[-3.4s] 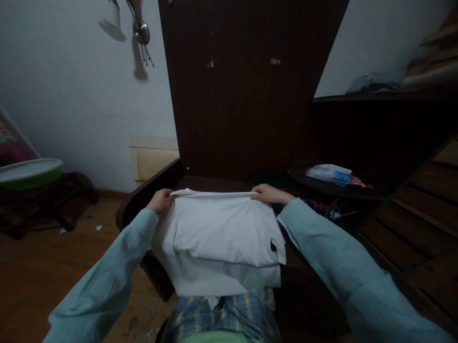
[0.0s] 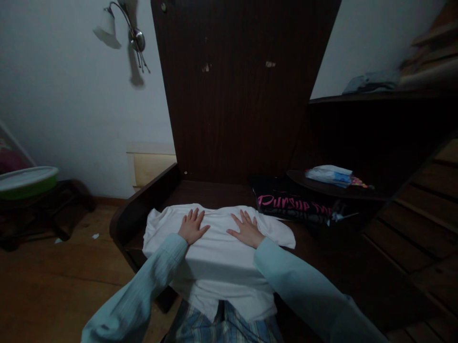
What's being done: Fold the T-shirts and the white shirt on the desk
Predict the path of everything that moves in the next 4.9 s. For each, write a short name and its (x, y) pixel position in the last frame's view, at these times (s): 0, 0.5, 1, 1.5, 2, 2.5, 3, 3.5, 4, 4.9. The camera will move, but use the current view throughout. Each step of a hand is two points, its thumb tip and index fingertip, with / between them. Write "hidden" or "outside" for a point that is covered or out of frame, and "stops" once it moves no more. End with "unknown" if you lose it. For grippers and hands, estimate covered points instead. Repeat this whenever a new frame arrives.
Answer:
right hand: (227, 229)/(233, 214) (248, 208)/(246, 196) (263, 203)/(259, 196) (231, 216)/(232, 206) (219, 219)/(215, 209) (215, 215)/(214, 215) (205, 212)/(205, 202) (247, 222)/(244, 212) (279, 220)/(274, 219) (206, 222)/(208, 211)

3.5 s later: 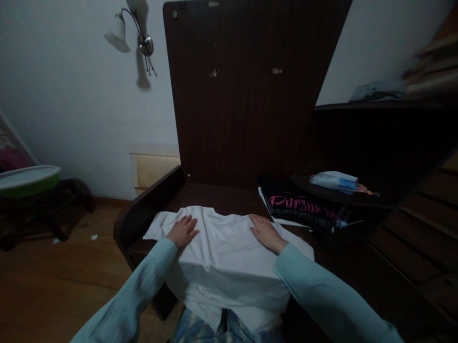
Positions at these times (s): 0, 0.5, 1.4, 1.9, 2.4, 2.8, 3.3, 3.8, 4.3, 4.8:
left hand: (197, 230)/(197, 221) (202, 230)/(202, 219) (185, 224)/(182, 217) (174, 219)/(170, 223) (193, 218)/(192, 224) (183, 244)/(186, 234) (178, 242)/(181, 242) (204, 211)/(209, 206) (205, 213)/(210, 209) (206, 216)/(211, 210)
right hand: (251, 226)/(248, 216) (285, 224)/(279, 223) (210, 225)/(212, 213) (210, 223)/(212, 213) (215, 223)/(212, 213) (215, 223)/(212, 213) (212, 224)/(212, 213) (213, 222)/(213, 211) (219, 223)/(219, 225) (223, 233)/(226, 236)

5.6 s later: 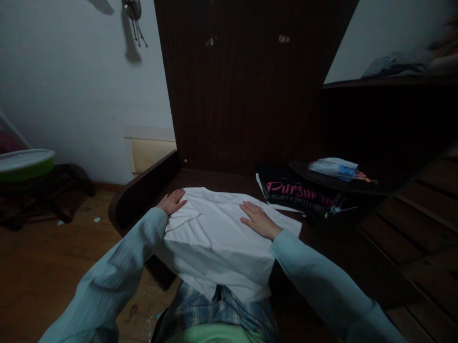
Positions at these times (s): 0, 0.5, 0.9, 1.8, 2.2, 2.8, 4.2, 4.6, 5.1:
left hand: (186, 201)/(186, 193) (215, 206)/(219, 196) (259, 221)/(259, 209) (238, 192)/(239, 195) (240, 205)/(245, 200) (240, 210)/(239, 203) (248, 236)/(245, 224) (220, 232)/(224, 218) (165, 232)/(168, 228)
right hand: (240, 220)/(238, 208) (254, 213)/(250, 210) (291, 221)/(295, 221) (256, 198)/(253, 191) (260, 203)/(254, 200) (252, 208)/(247, 203) (249, 211)/(247, 202) stops

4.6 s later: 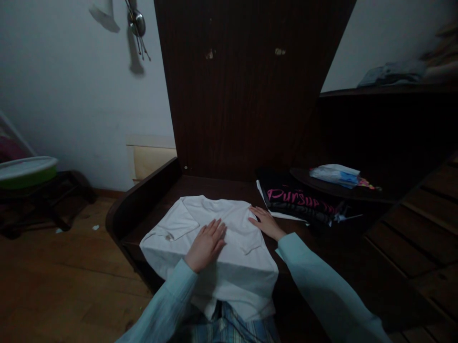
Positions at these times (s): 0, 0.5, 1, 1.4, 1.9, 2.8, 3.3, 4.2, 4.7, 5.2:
white T-shirt: (219, 252) (217, 252) (217, 252) (217, 252) (217, 253) (217, 251) (219, 248) (223, 242) stops
left hand: (220, 243)/(225, 228) (164, 244)/(167, 239) (171, 237)/(170, 239) (200, 233)/(200, 221) (199, 234)/(200, 221) (200, 232)/(200, 220) (204, 220)/(201, 210) (206, 206)/(203, 203) (193, 221)/(191, 211) (152, 242)/(149, 248)
right hand: (250, 220)/(248, 210) (249, 220)/(248, 210) (250, 220)/(248, 211) (244, 241)/(243, 235) (250, 256)/(248, 259) (232, 238)/(236, 224) unknown

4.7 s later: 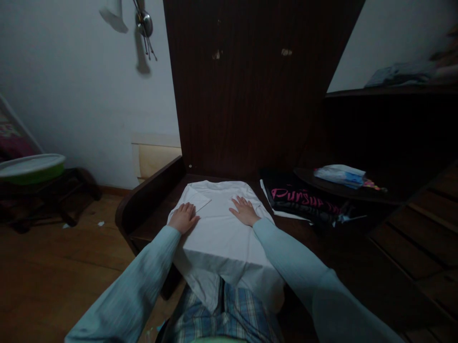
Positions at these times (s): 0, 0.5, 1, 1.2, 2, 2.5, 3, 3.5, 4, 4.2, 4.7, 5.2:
left hand: (198, 216)/(195, 207) (159, 235)/(156, 241) (169, 246)/(165, 250) (169, 248)/(166, 251) (162, 243)/(155, 249) (168, 257)/(162, 256) (162, 254)/(157, 252) (165, 249)/(161, 253) unknown
right hand: (230, 209)/(232, 200) (275, 217)/(274, 218) (279, 244)/(284, 249) (285, 238)/(289, 243) (287, 249)/(289, 243) (286, 248)/(285, 240) (288, 250)/(291, 242) (284, 247)/(284, 240) (285, 252)/(286, 243) (285, 262)/(284, 247) (287, 243)/(285, 236) (237, 207)/(239, 199)

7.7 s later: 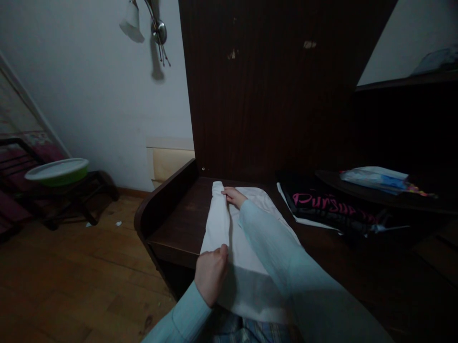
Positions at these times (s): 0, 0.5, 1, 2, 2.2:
left hand: (221, 257)/(224, 257) (227, 268)/(233, 267) (233, 273)/(238, 270) (211, 196)/(211, 195) (212, 193)/(212, 192)
right hand: (220, 193)/(219, 190) (225, 195)/(223, 188) (220, 193)/(221, 187) (222, 230)/(217, 220) (223, 232)/(218, 222)

